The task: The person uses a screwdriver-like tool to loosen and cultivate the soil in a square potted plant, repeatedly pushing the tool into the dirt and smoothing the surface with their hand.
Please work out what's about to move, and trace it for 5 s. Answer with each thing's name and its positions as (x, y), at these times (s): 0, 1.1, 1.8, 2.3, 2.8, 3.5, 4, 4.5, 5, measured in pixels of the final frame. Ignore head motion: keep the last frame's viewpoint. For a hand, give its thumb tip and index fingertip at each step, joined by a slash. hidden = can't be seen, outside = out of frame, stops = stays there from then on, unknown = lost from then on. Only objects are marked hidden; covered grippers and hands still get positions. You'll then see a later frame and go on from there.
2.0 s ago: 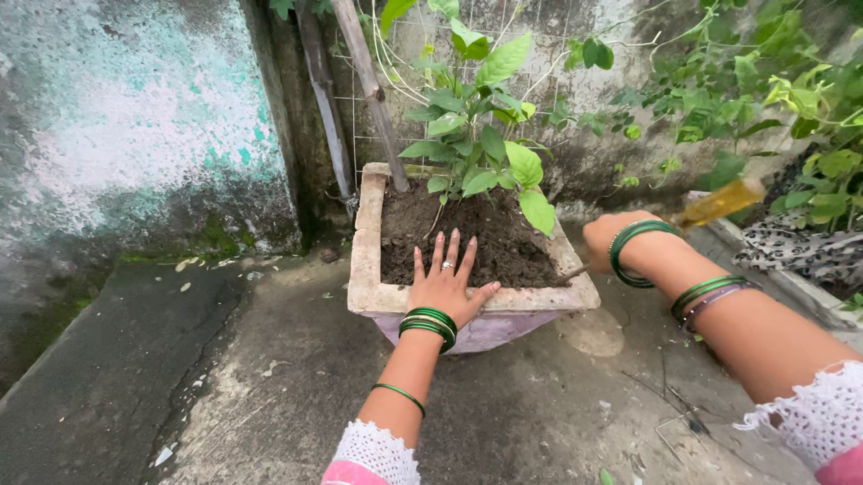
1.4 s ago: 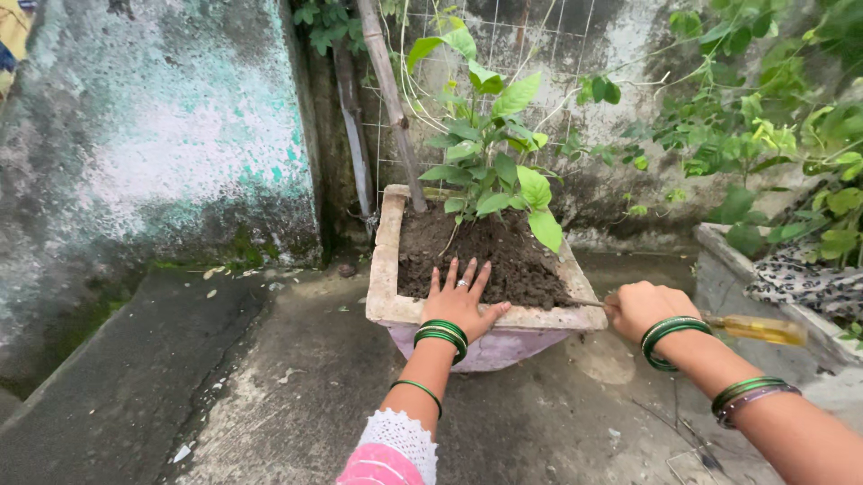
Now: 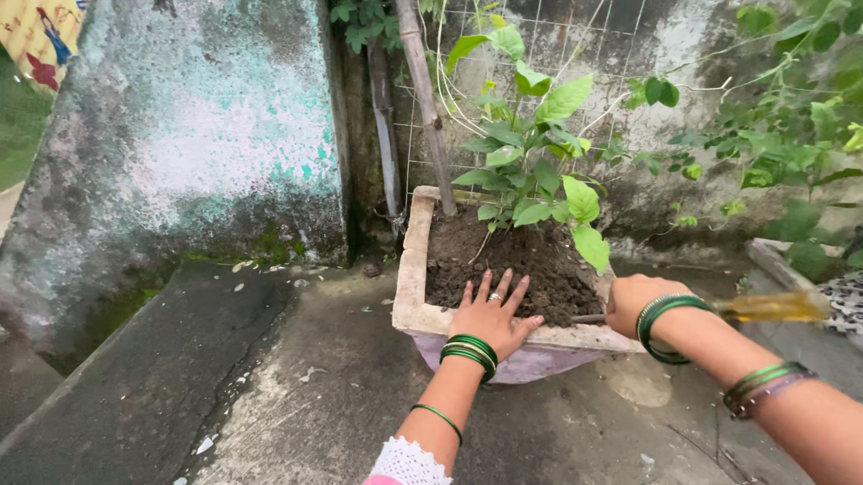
long screwdriver with yellow handle: (694, 313) (747, 275) (682, 281) (710, 283) (732, 301) (676, 303) (693, 315) (690, 335) (696, 350)
left hand: (539, 319)/(524, 276) (503, 301)/(490, 270) (500, 302)/(487, 268) (513, 292)/(493, 274) (513, 299)/(501, 273) (501, 303)/(501, 272) (520, 294)/(509, 262) (562, 321)/(556, 300) (559, 294)/(545, 292)
right hand: (616, 313)/(620, 312) (659, 296)/(654, 291) (598, 284)/(601, 282) (653, 295)/(658, 298) (639, 306)/(640, 302) (609, 310)/(617, 310) (606, 314)/(610, 313) (619, 325)/(613, 316) (644, 346)/(637, 330)

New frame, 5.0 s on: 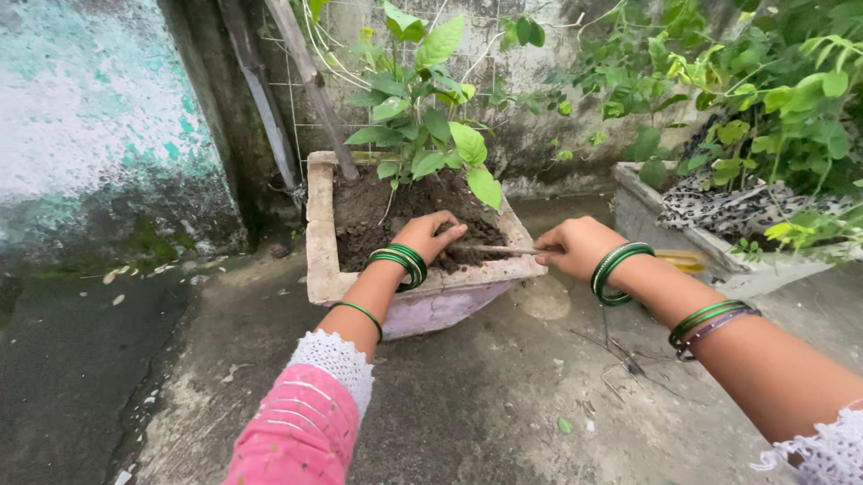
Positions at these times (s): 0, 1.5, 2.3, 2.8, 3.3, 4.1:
long screwdriver with yellow handle: (580, 255) (629, 250) (569, 270) (579, 285) (602, 257) (559, 269)
left hand: (465, 229)/(454, 231) (431, 233)/(398, 192) (423, 228)/(382, 208) (425, 229)/(388, 212) (422, 231)/(392, 214) (420, 235)/(393, 216)
right hand: (539, 260)/(534, 248) (602, 242)/(587, 228) (534, 243)/(533, 247) (537, 255)/(538, 249) (562, 247)/(558, 246) (530, 260)/(515, 247)

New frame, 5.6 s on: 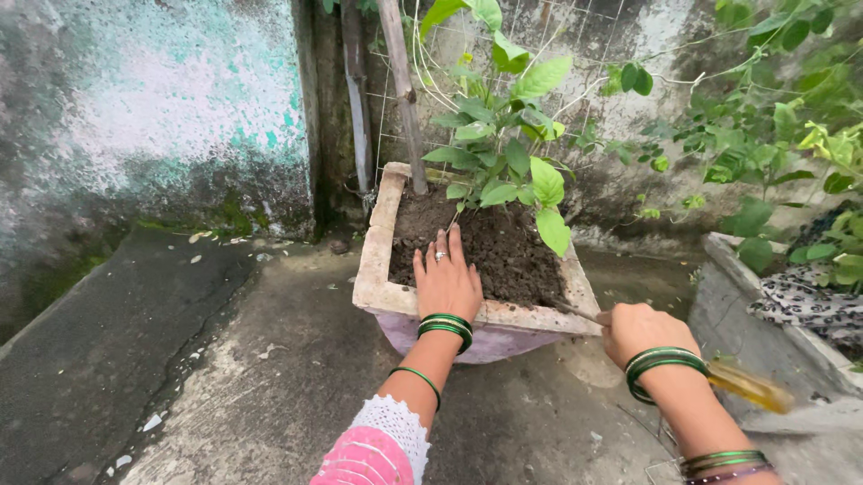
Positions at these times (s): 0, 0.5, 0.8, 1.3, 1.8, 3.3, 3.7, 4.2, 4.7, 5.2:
long screwdriver with yellow handle: (667, 352) (645, 323) (687, 324) (641, 354) (643, 332) (647, 344) (608, 344) (689, 340) (676, 339) (644, 343)
left hand: (470, 268)/(449, 226) (467, 268)/(448, 235) (470, 268)/(452, 239) (469, 272)/(448, 243) (468, 253)/(452, 237) (482, 254)/(451, 237) (471, 261)/(446, 240) (462, 271)/(447, 241) (469, 268)/(448, 241) (470, 269)/(448, 241)
right hand: (613, 329)/(613, 325) (604, 303)/(588, 286) (633, 315)/(604, 303) (593, 333)/(578, 320) (583, 319)/(571, 303) (591, 323)/(578, 307) (564, 323)/(552, 308) (633, 322)/(628, 311) (630, 321)/(617, 302) (607, 329)/(586, 303)

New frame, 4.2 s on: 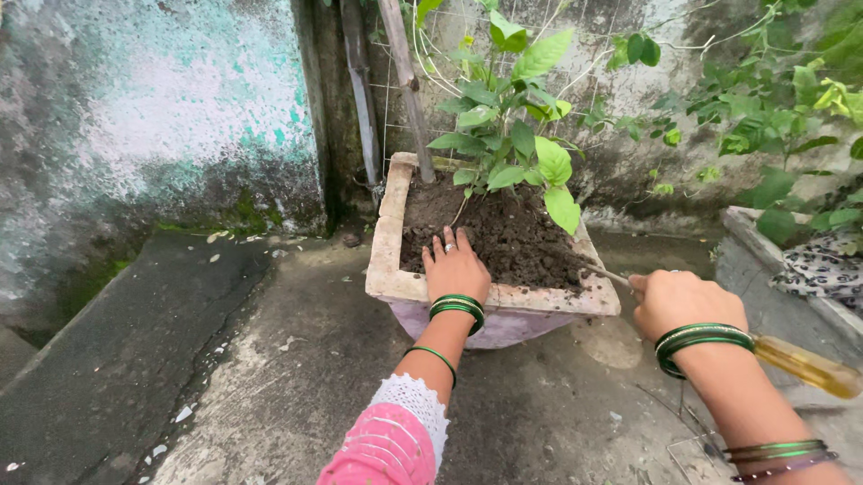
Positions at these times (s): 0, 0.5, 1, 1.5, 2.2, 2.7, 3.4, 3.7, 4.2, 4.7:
long screwdriver with yellow handle: (704, 318) (690, 317) (657, 322) (640, 303) (614, 299) (631, 311) (691, 300) (677, 309) (640, 309) (658, 316)
left hand: (472, 257)/(455, 228) (478, 255)/(456, 228) (480, 255)/(457, 228) (496, 257)/(494, 230) (493, 263)/(487, 239) (494, 264)/(488, 239) (503, 265)/(498, 247) (505, 266)/(499, 247) (536, 271)/(524, 244) (529, 267)/(519, 232)
right hand: (646, 302)/(641, 291) (643, 301)/(629, 283) (619, 309)/(597, 284) (608, 281)/(608, 286) (583, 277)/(576, 265) (596, 287)/(591, 267) (641, 283)/(634, 277) (630, 293)/(625, 290) (598, 284)/(599, 288) (604, 293)/(604, 286)

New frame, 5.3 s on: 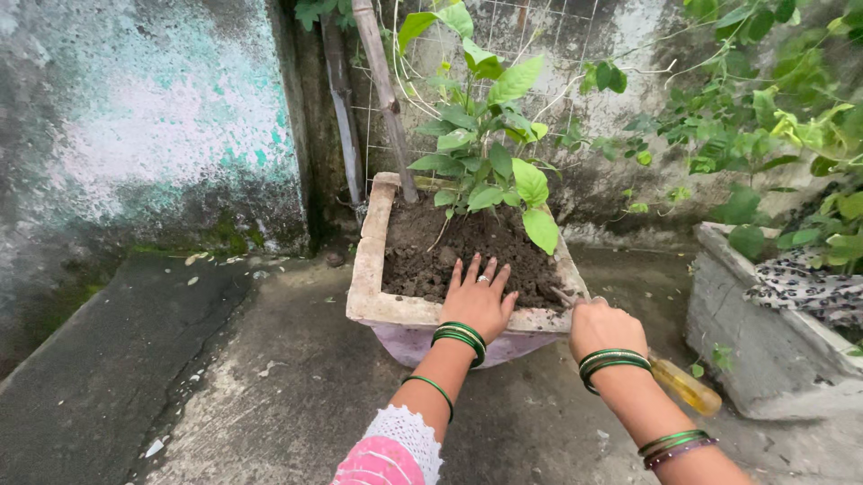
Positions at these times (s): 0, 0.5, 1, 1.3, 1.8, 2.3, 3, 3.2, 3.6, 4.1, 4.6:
long screwdriver with yellow handle: (631, 345) (599, 333) (621, 358) (654, 351) (698, 328) (669, 345) (721, 336) (689, 334) (640, 346) (690, 312) (624, 329)
left hand: (513, 294)/(505, 264) (510, 293)/(502, 264) (508, 294)/(501, 263) (509, 295)/(503, 264) (508, 295)/(500, 255) (513, 293)/(500, 256) (528, 304)/(506, 262) stops
right hand: (587, 315)/(587, 317) (565, 305)/(562, 302) (594, 365)/(595, 310) (625, 354)/(603, 313) (647, 333)/(637, 303) (617, 336)/(626, 321) (667, 333)/(682, 309) (639, 330)/(650, 314) (598, 324)/(610, 315) (639, 311)/(648, 292) (589, 315)/(598, 303)

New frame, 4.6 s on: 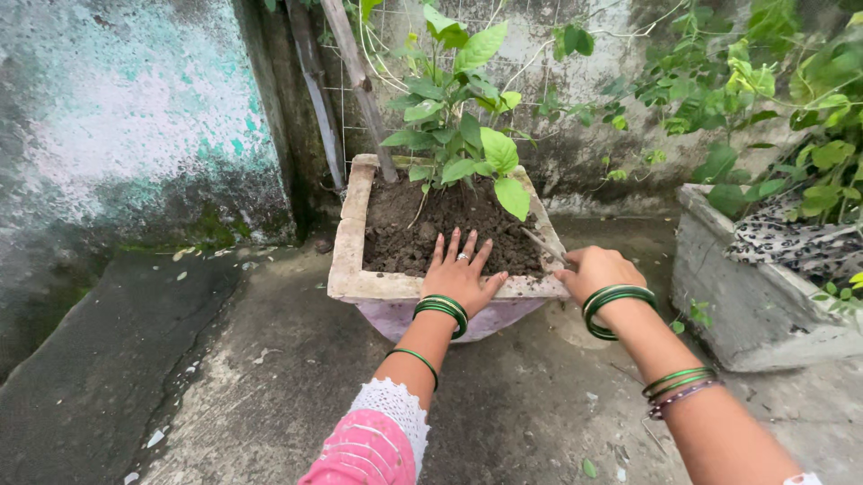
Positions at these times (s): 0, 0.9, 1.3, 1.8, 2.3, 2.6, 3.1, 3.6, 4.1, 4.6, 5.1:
long screwdriver with yellow handle: (600, 288) (593, 285) (590, 282) (630, 265) (600, 277) (592, 290) (627, 267) (613, 269) (610, 284) (644, 263) (600, 275)
right hand: (566, 277)/(574, 266) (565, 260)/(568, 260) (564, 260)/(564, 252) (594, 261)/(598, 238) (569, 266)/(574, 248) (571, 270)/(567, 264) (591, 264)/(595, 238) (574, 272)/(574, 248) (570, 279)/(576, 254) (609, 264)/(605, 242) (570, 269)/(573, 245)

